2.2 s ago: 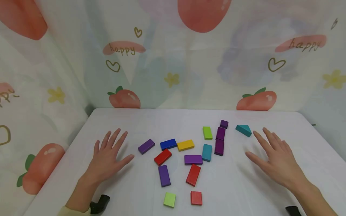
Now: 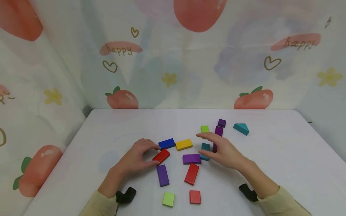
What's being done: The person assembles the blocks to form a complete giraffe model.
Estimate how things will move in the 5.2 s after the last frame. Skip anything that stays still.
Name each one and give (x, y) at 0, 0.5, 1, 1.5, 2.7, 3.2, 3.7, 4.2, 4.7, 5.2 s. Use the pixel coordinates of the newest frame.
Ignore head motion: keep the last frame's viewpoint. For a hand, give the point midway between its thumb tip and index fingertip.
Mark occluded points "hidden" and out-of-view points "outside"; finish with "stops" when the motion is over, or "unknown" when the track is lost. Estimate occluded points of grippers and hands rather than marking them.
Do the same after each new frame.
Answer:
right hand: (204, 144) (197, 141) (192, 138) (183, 138) (176, 142) (175, 142) (175, 143) (178, 147) stops

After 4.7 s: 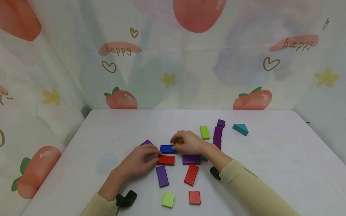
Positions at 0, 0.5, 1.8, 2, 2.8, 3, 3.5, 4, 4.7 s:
right hand: (178, 145) (178, 146) (176, 150) (176, 150) (178, 147) (181, 144) (188, 145) (197, 154) (201, 160)

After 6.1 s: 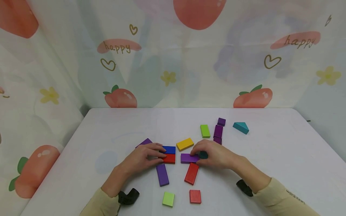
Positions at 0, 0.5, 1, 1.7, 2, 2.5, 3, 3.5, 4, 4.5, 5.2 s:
right hand: (200, 159) (197, 161) (198, 161) (196, 160) (195, 160) (195, 160) (195, 156) (194, 144) (193, 142) (194, 143) (194, 145)

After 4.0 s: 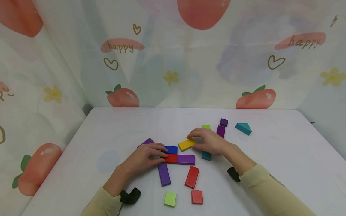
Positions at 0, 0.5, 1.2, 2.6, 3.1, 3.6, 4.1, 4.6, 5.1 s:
right hand: (195, 142) (196, 143) (196, 145) (196, 148) (195, 149) (195, 150) (194, 150) (194, 154) (193, 154)

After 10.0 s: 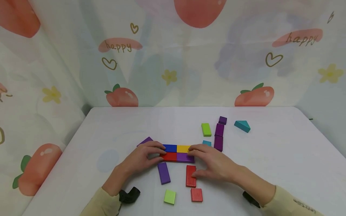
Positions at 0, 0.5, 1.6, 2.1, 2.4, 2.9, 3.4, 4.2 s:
right hand: (195, 164) (197, 174) (199, 177) (199, 161) (195, 158) unknown

